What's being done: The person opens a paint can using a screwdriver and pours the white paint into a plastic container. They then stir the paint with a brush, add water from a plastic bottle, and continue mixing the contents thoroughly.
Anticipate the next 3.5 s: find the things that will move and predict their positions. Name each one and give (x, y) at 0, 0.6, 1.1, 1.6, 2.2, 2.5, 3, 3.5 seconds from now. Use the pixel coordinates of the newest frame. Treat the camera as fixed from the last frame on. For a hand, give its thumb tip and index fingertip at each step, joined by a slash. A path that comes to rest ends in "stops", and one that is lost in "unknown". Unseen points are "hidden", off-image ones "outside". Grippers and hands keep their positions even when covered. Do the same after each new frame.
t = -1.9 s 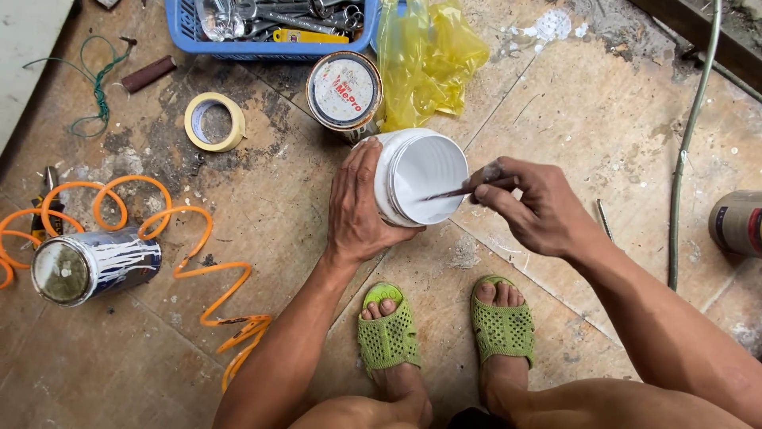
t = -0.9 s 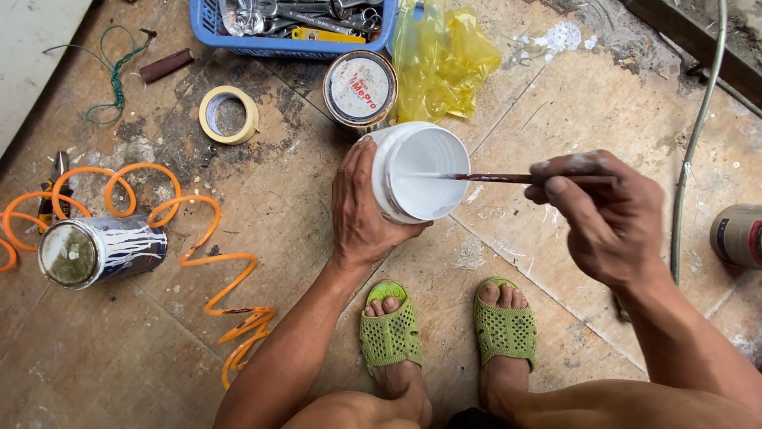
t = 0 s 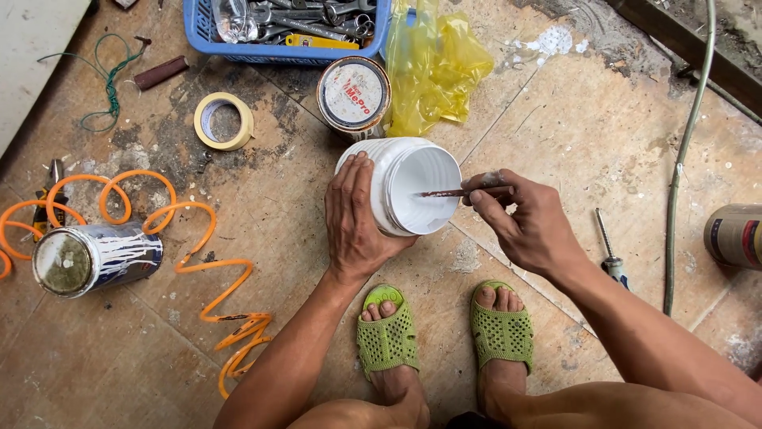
white plastic paint container: (411, 186) (391, 182) (392, 186) (401, 198) (409, 200) (418, 205) (406, 194) (398, 196)
thin brown stirring stick: (464, 192) (541, 176) (502, 176) (458, 192) (467, 197) (466, 203) (579, 183) (535, 186)
left hand: (431, 224)/(367, 160) (418, 221)/(344, 163) (419, 225)/(343, 167) (424, 233)/(375, 175) (425, 239)/(372, 176) (438, 237)/(382, 172) (428, 241)/(356, 176) (425, 241)/(349, 177)
right hand: (477, 195)/(470, 188) (602, 178)/(596, 165) (534, 172)/(526, 165) (475, 192)/(463, 188) (474, 193)/(467, 192) (499, 187)/(490, 189) (686, 187)/(671, 177) (607, 169)/(592, 162)

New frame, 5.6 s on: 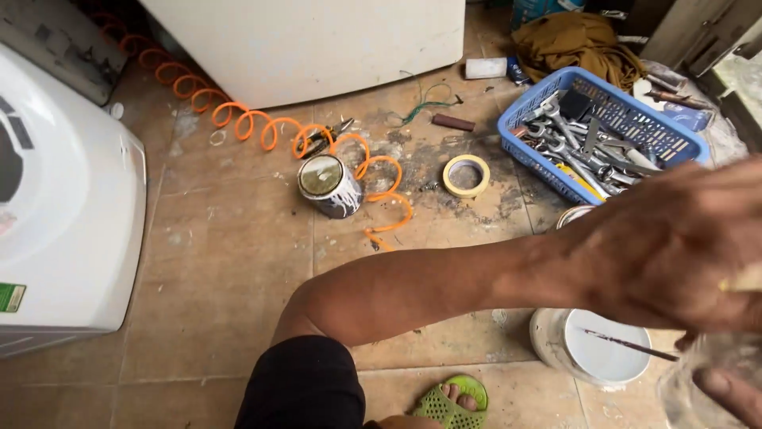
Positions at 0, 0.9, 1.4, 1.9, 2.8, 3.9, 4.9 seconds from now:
clear plastic water bottle: (714, 387) outside outside (717, 416) (706, 425) outside outside
white bottle cap: hidden outside (754, 313) (600, 211) (592, 227) (604, 243) outside
left hand: outside outside outside/(698, 270) (656, 215)/(589, 218) (636, 238)/(585, 237) (647, 263)/(598, 248) outside

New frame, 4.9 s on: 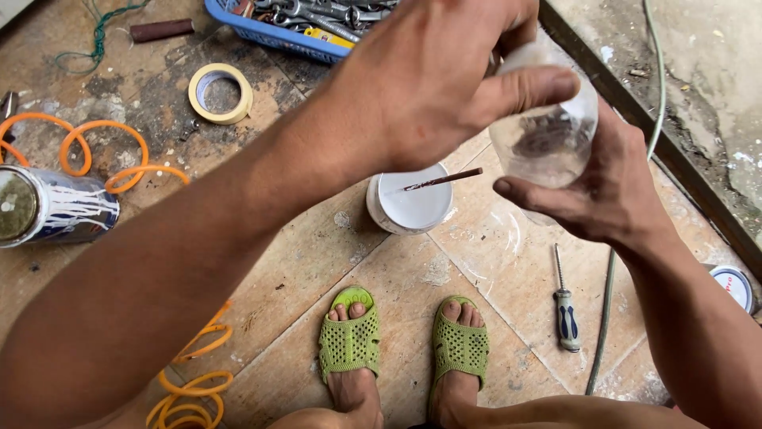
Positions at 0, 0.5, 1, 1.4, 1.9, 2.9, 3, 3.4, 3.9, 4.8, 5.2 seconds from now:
thin brown stirring stick: (443, 180) (443, 180) (443, 180) (443, 180) (443, 180) (463, 174) (447, 185) (467, 179) (465, 182) (442, 206) (456, 191)
clear plastic water bottle: (544, 129) (540, 76) (541, 105) (580, 178) outside outside stops
white bottle cap: (524, 62) (545, 54) (579, 40) (629, 20) (315, 4) outside stops
right hand: (504, 187)/(537, 105) (490, 130)/(555, 71) (505, 177)/(533, 105) (568, 230)/(459, 149) (539, 100)/(515, 102) (453, 179)/(452, 175) (452, 183)/(452, 180) (460, 190)/(460, 185) (472, 193)/(464, 189) (462, 189)/(453, 190) (462, 191)/(455, 191)

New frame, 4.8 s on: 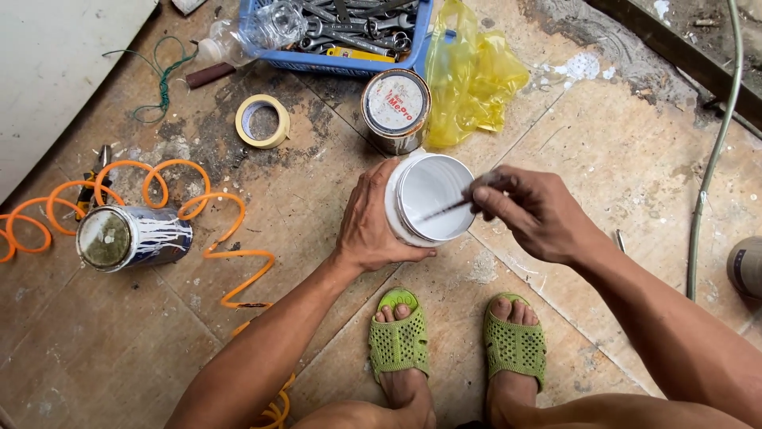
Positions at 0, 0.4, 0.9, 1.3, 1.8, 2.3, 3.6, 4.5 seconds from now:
white plastic paint container: (430, 198) (428, 198) (430, 198) (427, 197) (425, 192) (401, 176) (417, 196) (436, 202)
thin brown stirring stick: (458, 205) (472, 190) (477, 189) (462, 193) (480, 190) (511, 174) (448, 200) (454, 174)
left hand: (432, 251)/(395, 155) (432, 255)/(394, 156) (435, 253)/(395, 156) (432, 249)/(393, 155) (433, 241)/(387, 155) (423, 228)/(350, 154) (433, 240)/(372, 164) (445, 251)/(398, 167)
right hand: (477, 185)/(470, 188) (476, 188)/(471, 188) (484, 188)/(476, 189) (474, 179)/(467, 183) (490, 183)/(482, 185) (586, 180)/(570, 173) (466, 195)/(462, 191) (468, 183)/(468, 185)

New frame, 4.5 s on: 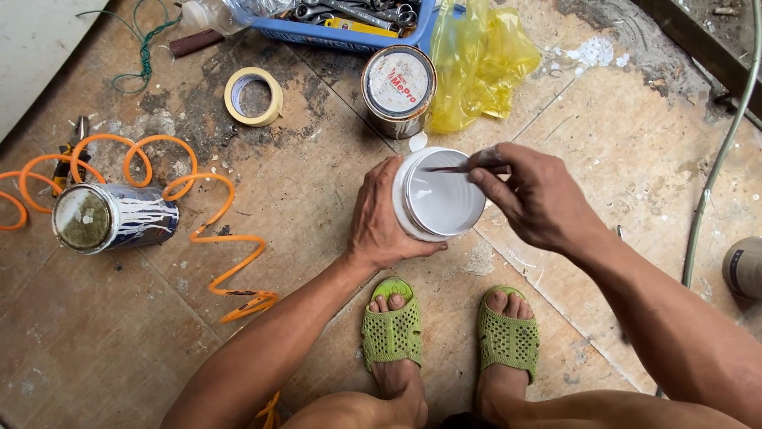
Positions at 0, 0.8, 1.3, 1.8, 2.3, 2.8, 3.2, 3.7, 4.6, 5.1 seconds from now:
thin brown stirring stick: (464, 169) (473, 137) (481, 147) stops
clear plastic water bottle: (236, 10) (236, 10) (247, 0) (228, 18) (502, 315) (514, 214) (486, 202) (496, 189) (575, 195) (583, 196)
white bottle cap: (194, 15) (194, 15) (192, 24) outside (423, 245) (473, 177) (468, 174) (462, 171) (391, 142) (399, 149)
left hand: (445, 246)/(399, 156) (363, 160)/(306, 100) (214, 19)/(181, 6) outside (453, 275)/(424, 224) (509, 181)/(450, 166) (486, 152)/(427, 165) (482, 174)/(451, 155) (411, 150)/(391, 141) (420, 160)/(400, 144)
right hand: (475, 176)/(474, 178) (480, 156)/(484, 155) (498, 161)/(508, 123) (509, 154)/(523, 99) (415, 338)/(392, 212) (458, 219)/(500, 152) (452, 211)/(496, 162) (464, 208)/(503, 146) (501, 212)/(536, 151) (510, 215)/(541, 161)

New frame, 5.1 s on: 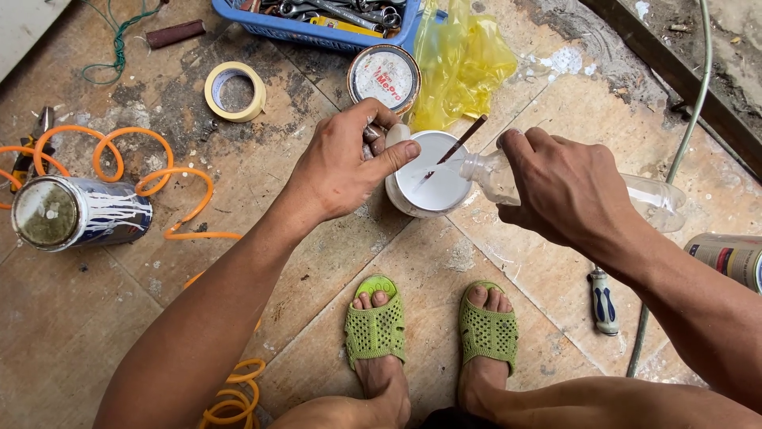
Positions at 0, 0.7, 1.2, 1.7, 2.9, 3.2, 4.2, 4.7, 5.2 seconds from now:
thin brown stirring stick: (456, 145) (456, 145) (456, 145) (456, 145) (469, 138) (462, 156) (499, 159) (498, 151) (496, 150)
clear plastic water bottle: (566, 187) (525, 143) (568, 195) (538, 153) outside outside stops
white bottle cap: (396, 137) (493, 117) (566, 130) (582, 51) outside outside stops
left hand: (415, 149)/(396, 134) (517, 126)/(468, 109) (553, 159)/(559, 102) (560, 102)/(517, 61) outside (284, 76)/(260, 33) (428, 220)/(408, 122) (427, 218)/(406, 122) (427, 222)/(402, 127)
right hand: (496, 208)/(526, 155) (481, 176)/(517, 96) (542, 245)/(498, 189) (499, 205)/(484, 127) (474, 170)/(468, 162) (464, 172)/(465, 172) (498, 167)/(489, 167) (500, 165)/(489, 163) (501, 162)/(491, 161)

